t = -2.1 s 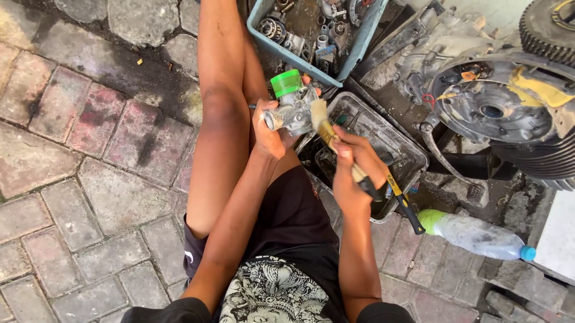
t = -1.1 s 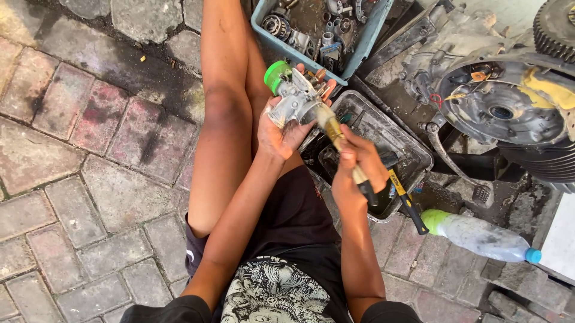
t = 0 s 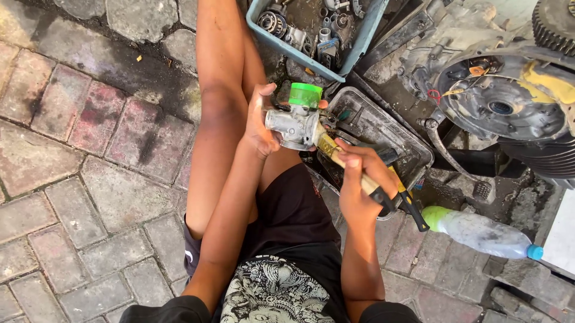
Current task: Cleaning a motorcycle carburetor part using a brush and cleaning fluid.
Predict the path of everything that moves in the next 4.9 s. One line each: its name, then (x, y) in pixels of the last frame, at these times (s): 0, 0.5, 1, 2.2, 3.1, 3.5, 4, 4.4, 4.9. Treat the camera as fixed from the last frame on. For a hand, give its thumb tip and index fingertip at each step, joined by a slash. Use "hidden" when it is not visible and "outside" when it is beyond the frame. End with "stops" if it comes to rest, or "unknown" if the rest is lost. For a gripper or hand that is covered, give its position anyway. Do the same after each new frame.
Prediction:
metal carburetor with green intake ring: (299, 120) (298, 110) (302, 110) (303, 114) (306, 112) (306, 112) (310, 121) (311, 118) (315, 119)
wooden paintbrush with black handle tip: (350, 166) (346, 155) (340, 155) (364, 156) (345, 160) (361, 155) (369, 154) (370, 150) (365, 145)
left hand: (271, 81)/(321, 98) (274, 75)/(288, 90) (292, 80)/(318, 92) (293, 93)/(312, 99) (294, 88)/(323, 99) (295, 89)/(319, 96) (304, 99)/(324, 106) (308, 102)/(310, 104) (309, 107)/(302, 112)
right hand: (354, 155)/(337, 160) (354, 141)/(337, 150) (345, 144)/(330, 152) (370, 150)/(358, 150) (342, 146)/(335, 160) (365, 146)/(355, 151) (363, 140)/(358, 150) (375, 142)/(366, 149) (373, 141)/(364, 146)

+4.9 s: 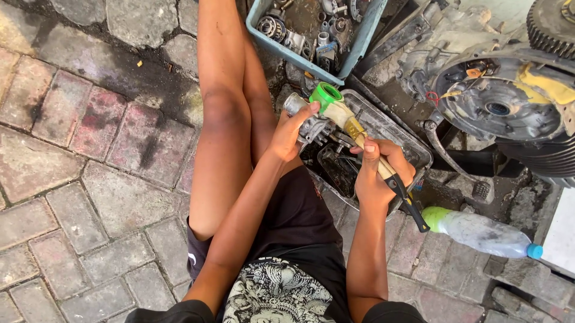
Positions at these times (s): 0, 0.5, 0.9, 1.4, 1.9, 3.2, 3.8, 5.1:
metal carburetor with green intake ring: (315, 121) (317, 122) (316, 123) (307, 115) (307, 115) (308, 121) (322, 138) (320, 146)
wooden paintbrush with black handle tip: (366, 145) (367, 144) (366, 143) (372, 140) (369, 141) (374, 150) (407, 152) (385, 160)
left hand: (309, 110)/(302, 114) (310, 108)/(302, 112) (315, 107)/(312, 106) (298, 108)/(299, 107) (304, 95)/(319, 100) (294, 101)/(318, 105) (329, 141)/(321, 132) (331, 140)/(333, 139)
right hand: (374, 142)/(365, 147) (369, 136)/(363, 143) (374, 138)/(363, 146) (384, 133)/(373, 138) (384, 140)/(371, 142) (389, 150)/(378, 152) (411, 132)/(403, 151) (368, 139)/(377, 161)

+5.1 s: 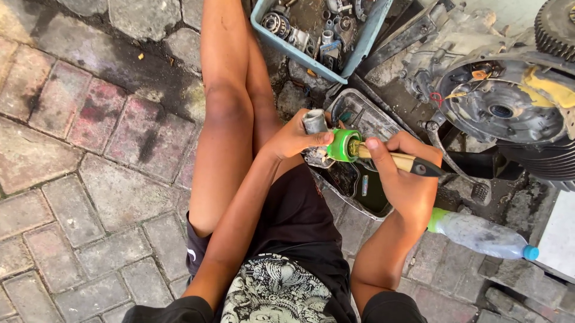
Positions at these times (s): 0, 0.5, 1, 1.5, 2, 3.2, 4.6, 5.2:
metal carburetor with green intake ring: (324, 144) (326, 141) (324, 137) (325, 128) (321, 138) (334, 128) (346, 137) (340, 128)
wooden paintbrush with black handle tip: (391, 159) (392, 162) (409, 159) (404, 159) (410, 146) (366, 148) (369, 154) (369, 156)
left hand: (336, 138)/(337, 137) (338, 135)/(332, 139) (332, 126)/(331, 126) (333, 118)/(339, 117) (332, 128)/(333, 131) (339, 129)/(340, 108) (347, 140)/(354, 122) (335, 133)/(343, 109)
right hand: (374, 137)/(382, 160) (378, 145)/(385, 166) (411, 143)/(412, 167) (414, 145)/(403, 160) (429, 129)/(406, 141) (357, 132)/(356, 148) (348, 149)/(351, 154) (365, 152)/(360, 148)

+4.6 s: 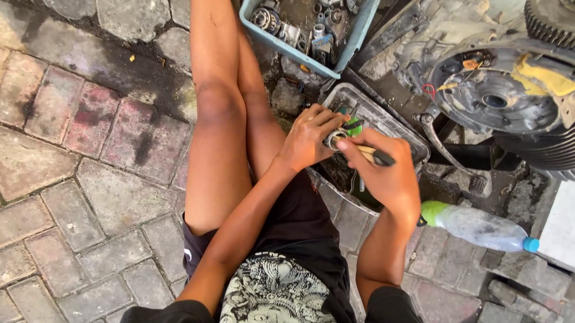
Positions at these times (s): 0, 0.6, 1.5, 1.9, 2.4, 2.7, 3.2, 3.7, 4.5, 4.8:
metal carburetor with green intake ring: (341, 134) (334, 124) (320, 117) (317, 113) (322, 115) (320, 117) (323, 118) (326, 119) (329, 118) (314, 108)
wooden paintbrush with black handle tip: (362, 151) (361, 153) (355, 150) (359, 141) (360, 132) (366, 133) (370, 139) (359, 155) (370, 155) (345, 140)
left hand: (341, 137)/(348, 119) (330, 130)/(337, 105) (320, 120)/(322, 97) (325, 114)/(317, 94) (325, 120)/(321, 95) (326, 119)/(324, 98) (329, 122)/(326, 98) (329, 120)/(330, 98) (340, 121)/(334, 101) (315, 90)/(321, 92)
right hand: (340, 146)/(343, 152) (357, 149)/(352, 145) (352, 147)/(351, 145) (367, 143)/(360, 138) (380, 121)/(359, 128) (385, 123)/(365, 129) (376, 127)/(373, 141) (354, 151)/(354, 154) (367, 147)/(365, 149) (345, 146)/(340, 140)

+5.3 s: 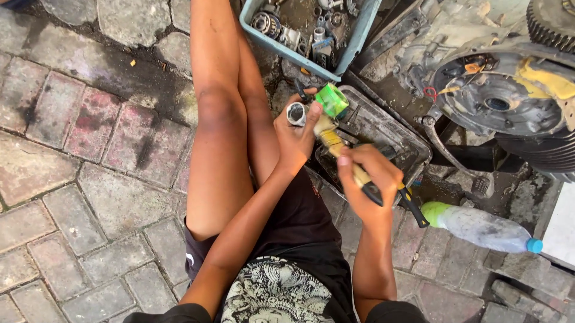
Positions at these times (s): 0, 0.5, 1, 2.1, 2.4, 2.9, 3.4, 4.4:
metal carburetor with green intake ring: (314, 108) (311, 112) (306, 104) (303, 108) (309, 113) (309, 116) (310, 121) (307, 124)
wooden paintbrush with black handle tip: (347, 159) (331, 153) (322, 164) (359, 150) (347, 159) (339, 173) (338, 175) (353, 180)
left hand: (319, 105)/(316, 95) (294, 96)/(289, 95) (283, 89)/(291, 83) (276, 86)/(314, 88) (288, 89)/(324, 95) (287, 92)/(324, 102) (290, 98)/(317, 101) (290, 100)/(326, 109)
right hand: (343, 152)/(338, 158) (329, 155)/(320, 147) (314, 163)/(306, 154) (360, 156)/(357, 149) (344, 158)/(339, 154) (330, 169)/(327, 171) (335, 170)/(329, 177) (351, 171)/(340, 179)

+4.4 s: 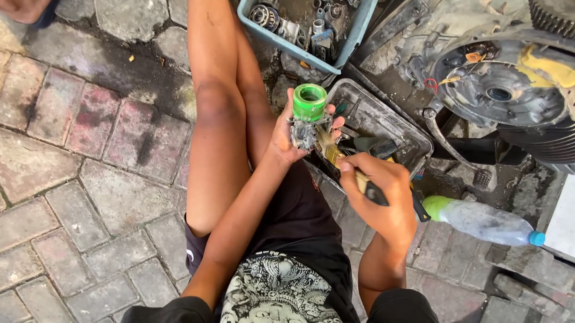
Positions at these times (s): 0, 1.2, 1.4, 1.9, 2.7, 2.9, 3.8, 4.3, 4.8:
metal carburetor with green intake ring: (306, 118) (305, 93) (300, 94) (300, 89) (299, 88) (299, 90) (321, 106) (324, 103) (331, 110)
wooden paintbrush with black handle tip: (351, 172) (351, 154) (350, 154) (329, 147) (329, 144) (335, 143) (353, 143) (363, 143) (374, 133)
left hand: (288, 93)/(325, 102) (292, 83)/(318, 81) (290, 85)/(309, 84) (292, 82)/(306, 80) (311, 90)/(313, 97) (310, 90)/(320, 97) (327, 121)/(312, 106) (323, 121)/(310, 83) (324, 123)/(321, 82)
right hand: (349, 163)/(338, 171) (357, 151)/(347, 149) (356, 152)/(347, 150) (329, 149)/(327, 138) (329, 147)/(324, 144) (338, 147)/(332, 139) (351, 137)/(344, 133) (368, 139)/(361, 135) (376, 133)/(371, 127)

